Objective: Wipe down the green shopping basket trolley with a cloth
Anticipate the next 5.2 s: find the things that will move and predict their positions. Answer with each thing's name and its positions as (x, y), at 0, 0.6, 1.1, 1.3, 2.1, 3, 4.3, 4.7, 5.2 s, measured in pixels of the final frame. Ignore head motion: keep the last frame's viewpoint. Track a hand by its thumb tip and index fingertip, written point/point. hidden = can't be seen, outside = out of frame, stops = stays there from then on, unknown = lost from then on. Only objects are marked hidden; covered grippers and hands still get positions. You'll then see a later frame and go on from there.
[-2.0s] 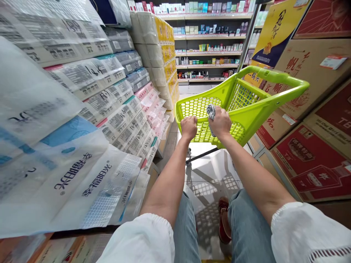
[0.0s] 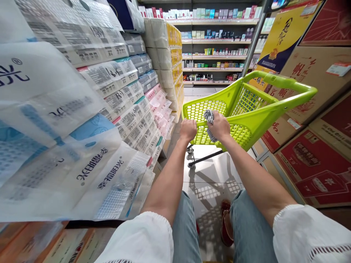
green shopping basket trolley: (235, 115) (235, 114) (234, 114) (233, 114) (228, 113) (226, 112) (221, 113) (219, 114) (216, 115)
grey and white striped cloth: (210, 120) (221, 117) (218, 117) (219, 117) (213, 118) (225, 114) (229, 111) (229, 111) (220, 113)
left hand: (197, 121)/(197, 126) (202, 118)/(202, 124) (202, 118)/(201, 124) (202, 118)/(202, 124) (211, 119)/(210, 121) (210, 117)/(209, 123) (216, 114)/(215, 121) (213, 115)/(212, 121) (208, 116)/(208, 122)
right hand: (210, 122)/(213, 113) (221, 119)/(224, 110) (218, 119)/(219, 110) (219, 119)/(221, 110) (213, 120)/(214, 111) (225, 116)/(228, 106) (228, 115)/(232, 105) (229, 114)/(232, 105) (220, 116)/(222, 107)

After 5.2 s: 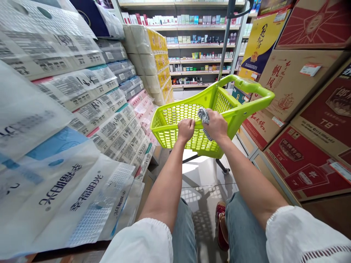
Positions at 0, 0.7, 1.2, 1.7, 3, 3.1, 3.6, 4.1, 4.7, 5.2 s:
green shopping basket trolley: (201, 119) (197, 120) (197, 120) (194, 120) (194, 121) (195, 120) (198, 119) (200, 121) (199, 121) (191, 121)
grey and white striped cloth: (204, 118) (221, 110) (217, 111) (208, 115) (242, 103) (239, 104) (248, 103) (244, 107) (254, 101) (242, 107)
left hand: (194, 121)/(194, 127) (205, 116)/(205, 123) (204, 117)/(204, 122) (201, 117)/(202, 123) (213, 110)/(214, 116) (216, 109)/(215, 116) (229, 104)/(228, 111) (230, 105)/(229, 112) (228, 106)/(227, 112) (231, 102)/(230, 108)
right hand: (204, 121)/(206, 112) (222, 113)/(225, 103) (217, 115)/(220, 105) (210, 116)/(211, 108) (241, 107)/(247, 94) (240, 107)/(246, 94) (249, 106)/(253, 93) (247, 109)/(249, 98) (253, 105)/(260, 92) (242, 109)/(245, 95)

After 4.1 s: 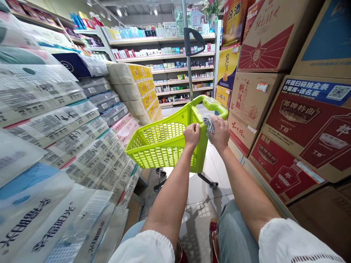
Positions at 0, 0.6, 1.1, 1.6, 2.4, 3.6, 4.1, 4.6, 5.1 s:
green shopping basket trolley: (174, 141) (172, 141) (162, 144) (158, 144) (162, 143) (178, 138) (181, 138) (179, 138) (175, 139)
grey and white striped cloth: (209, 126) (214, 120) (201, 128) (211, 117) (208, 123) (202, 123) (203, 124) (195, 126) (181, 122)
left hand: (198, 124)/(200, 130) (196, 126)/(197, 131) (194, 124)/(197, 128) (197, 123)/(199, 131) (195, 123)/(197, 130) (183, 123)/(186, 135) (183, 125)/(185, 137) (174, 128)/(172, 138) (172, 124)/(172, 130)
right hand: (211, 127)/(212, 117) (214, 124)/(217, 113) (201, 129)/(202, 118) (210, 117)/(211, 106) (206, 125)/(203, 113) (201, 123)/(201, 112) (202, 123)/(202, 112) (192, 128)/(190, 116) (179, 119)/(180, 110)

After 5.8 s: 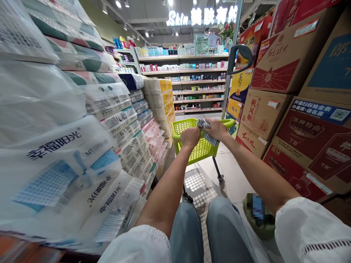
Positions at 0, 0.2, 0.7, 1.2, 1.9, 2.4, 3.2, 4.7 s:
grey and white striped cloth: (205, 129) (212, 127) (208, 127) (207, 128) (219, 130) (218, 130) (213, 131) (218, 129)
left hand: (199, 127)/(196, 134) (198, 127)/(195, 136) (198, 127)/(194, 135) (189, 129)/(185, 137) (204, 126)/(202, 130) (202, 127)/(200, 131) (200, 126)/(199, 132) (203, 129)/(200, 137)
right hand: (205, 127)/(204, 123) (210, 124)/(210, 120) (206, 125)/(207, 122) (206, 125)/(207, 121) (216, 128)/(219, 123) (216, 128)/(218, 122) (212, 130)/(214, 125) (217, 128)/(214, 122)

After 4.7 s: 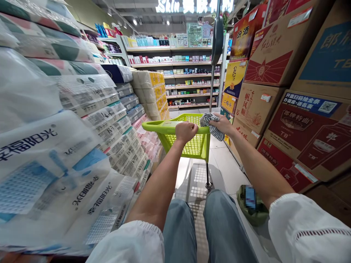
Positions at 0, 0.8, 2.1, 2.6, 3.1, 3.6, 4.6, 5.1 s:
green shopping basket trolley: (185, 136) (196, 137) (204, 137) stops
grey and white striped cloth: (211, 124) (197, 133) (196, 137) (191, 130) (191, 127) (188, 107) (182, 77) (182, 78)
left hand: (196, 124)/(193, 133) (190, 126)/(190, 132) (180, 127)/(176, 136) (183, 124)/(181, 130) (183, 119)/(184, 127) (180, 101)/(183, 107) (173, 85)/(179, 86) (175, 89)/(180, 88)
right hand: (210, 123)/(208, 117) (198, 132)/(197, 124) (198, 140)/(197, 131) (190, 126)/(192, 124) (187, 123)/(191, 118) (185, 101)/(188, 96) (177, 70)/(183, 66) (178, 69)/(185, 66)

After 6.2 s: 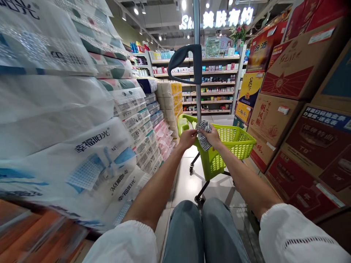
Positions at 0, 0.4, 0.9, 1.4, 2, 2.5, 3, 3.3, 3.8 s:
grey and white striped cloth: (204, 134) (202, 139) (200, 142) (195, 142) (199, 141) (193, 145) (192, 143) (196, 155) (195, 155)
left hand: (197, 133)/(200, 131) (197, 137)/(197, 137) (193, 136)/(194, 136) (190, 136)/(192, 136) (188, 143)/(181, 142) (189, 144)/(192, 144) stops
right hand: (201, 131)/(204, 127) (201, 136)/(201, 132) (203, 141)/(201, 135) (200, 142)/(198, 135) (199, 147)/(199, 139) (194, 151)/(192, 146) (194, 147)/(191, 142) (199, 157)/(195, 151) (197, 156)/(194, 153)

